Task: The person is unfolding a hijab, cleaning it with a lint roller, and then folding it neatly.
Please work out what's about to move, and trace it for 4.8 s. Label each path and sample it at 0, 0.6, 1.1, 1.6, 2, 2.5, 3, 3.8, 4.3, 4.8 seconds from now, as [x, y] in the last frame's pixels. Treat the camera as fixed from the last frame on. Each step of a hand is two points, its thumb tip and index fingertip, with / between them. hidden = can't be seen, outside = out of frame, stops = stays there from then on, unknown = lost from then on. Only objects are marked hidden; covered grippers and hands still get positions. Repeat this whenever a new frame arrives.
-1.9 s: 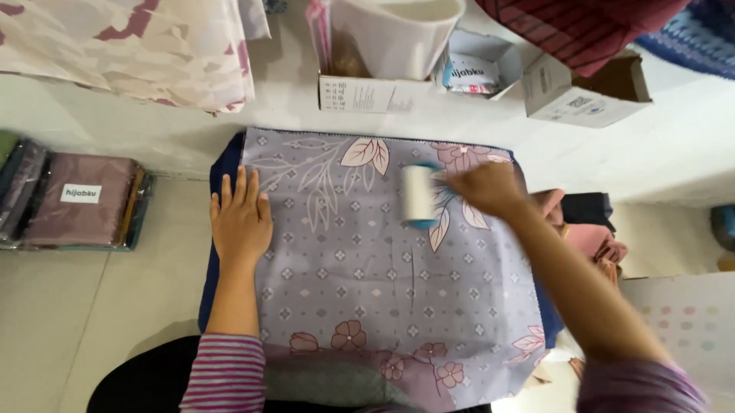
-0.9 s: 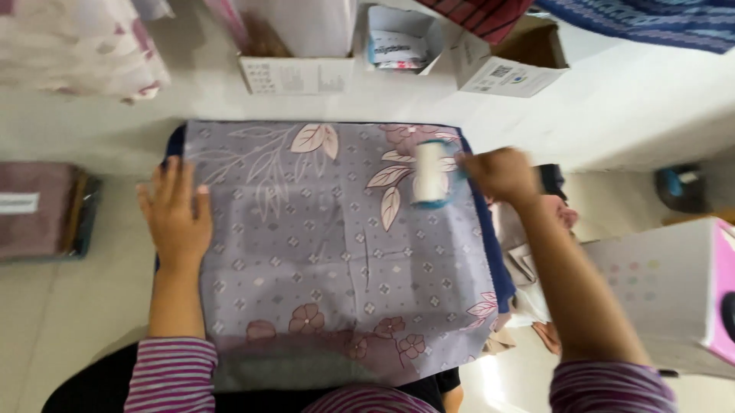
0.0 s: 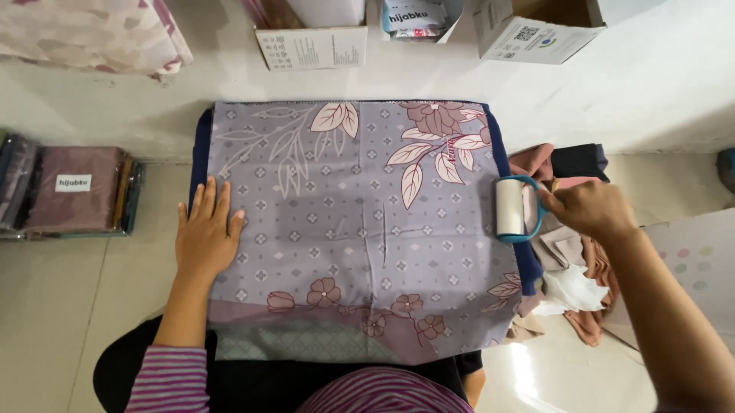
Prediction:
lilac floral hijab: [359, 229] [359, 229] [359, 229] [359, 229] [359, 229] [353, 229] [366, 225] [358, 217] [362, 266] [363, 284]
lint roller with teal handle: [536, 206] [352, 240] [552, 235] [604, 19] [573, 34] [580, 38] stops
left hand: [242, 213]/[225, 184] [237, 211]/[221, 180] [245, 213]/[228, 184] [241, 217]/[223, 185] [240, 217]/[221, 183] [238, 143]/[218, 132] [222, 122]/[208, 116] [209, 118]/[197, 102] [165, 272]/[170, 260] [191, 331]/[201, 322]
right hand: [540, 197]/[567, 213] [354, 232]/[380, 236] [560, 224]/[583, 245] [609, 23]/[591, 44] outside/[565, 51] [473, 115]/[481, 108] [469, 123]/[478, 113] [469, 110]/[475, 105] [544, 235]/[545, 229] [515, 299]/[509, 292]

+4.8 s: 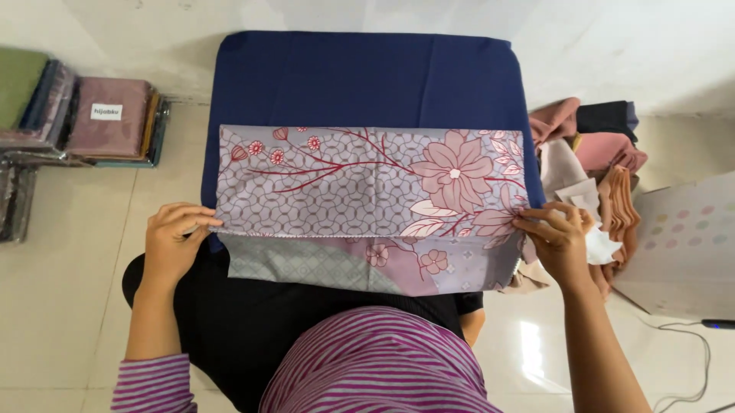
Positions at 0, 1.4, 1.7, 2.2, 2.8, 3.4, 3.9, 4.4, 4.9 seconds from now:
lilac floral hijab: [370, 209] [370, 207] [374, 204] [416, 226] [379, 135] [376, 145] stops
left hand: [208, 231]/[217, 222] [235, 119]/[231, 124] [224, 113]/[220, 115] [0, 171]/[10, 165] [219, 27]/[210, 34] [308, 78]/[308, 47] [269, 92]/[255, 70] [324, 181]/[317, 151] [238, 176]/[228, 177]
right hand: [520, 232]/[514, 223] [500, 129]/[506, 132] [514, 135]/[518, 129] outside [532, 26]/[536, 33] [421, 78]/[425, 64] [480, 87]/[492, 64] [429, 171]/[435, 139] [488, 170]/[504, 130]

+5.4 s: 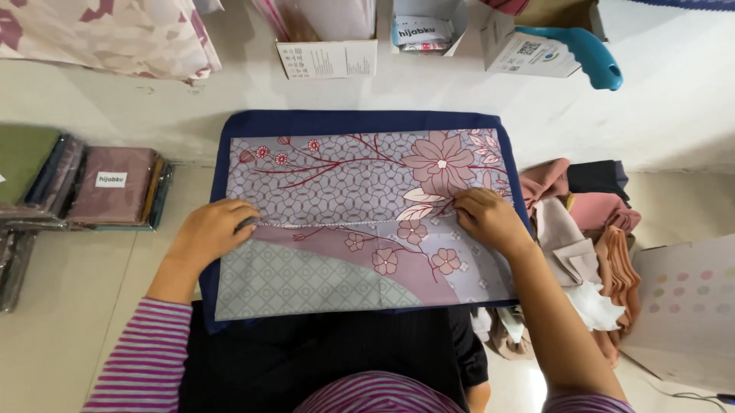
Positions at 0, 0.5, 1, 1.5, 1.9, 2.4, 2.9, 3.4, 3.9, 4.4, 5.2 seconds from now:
lilac floral hijab: [365, 223] [366, 220] [377, 227] [378, 210] [376, 215] stops
left hand: [251, 229]/[253, 220] [247, 202]/[247, 194] [229, 178]/[231, 174] [224, 171]/[230, 163] [230, 203]/[238, 198] [224, 222]/[233, 218] [342, 172]/[342, 151] [286, 167]/[252, 147] [331, 209]/[315, 179] [257, 277]/[265, 248] [135, 192]/[145, 187]
right hand: [459, 212]/[455, 208] [459, 192]/[457, 186] [495, 166]/[492, 167] [506, 150]/[505, 145] [506, 189]/[503, 181] [511, 199]/[503, 189] [372, 171]/[372, 144] [471, 149]/[488, 132] [412, 199]/[418, 169] [462, 258]/[467, 221] [318, 335]/[308, 307]

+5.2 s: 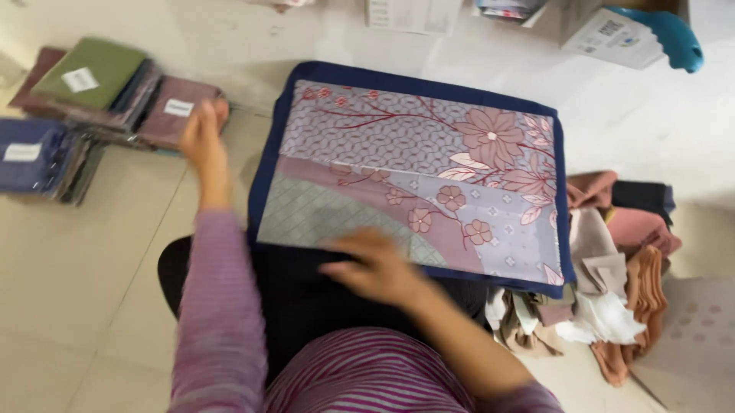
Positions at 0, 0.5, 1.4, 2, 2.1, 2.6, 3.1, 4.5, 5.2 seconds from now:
lilac floral hijab: [416, 178] [416, 178] [416, 182] [417, 182] [417, 184] [422, 154] [410, 157] [420, 152] [420, 152]
left hand: [209, 110]/[217, 110] [86, 202]/[117, 186] [279, 237]/[287, 232] [277, 230]/[282, 223] [273, 230]/[278, 224] [272, 113]/[262, 114] [298, 104]/[288, 108] [416, 148]/[420, 127] [337, 130]/[324, 106]
right hand: [343, 266]/[340, 239] [273, 401]/[268, 407] [429, 268]/[428, 250] [509, 273]/[499, 261] [529, 275]/[520, 265] [590, 175]/[591, 176] [537, 151]/[544, 160] [424, 150]/[424, 123] [506, 147]/[521, 130]

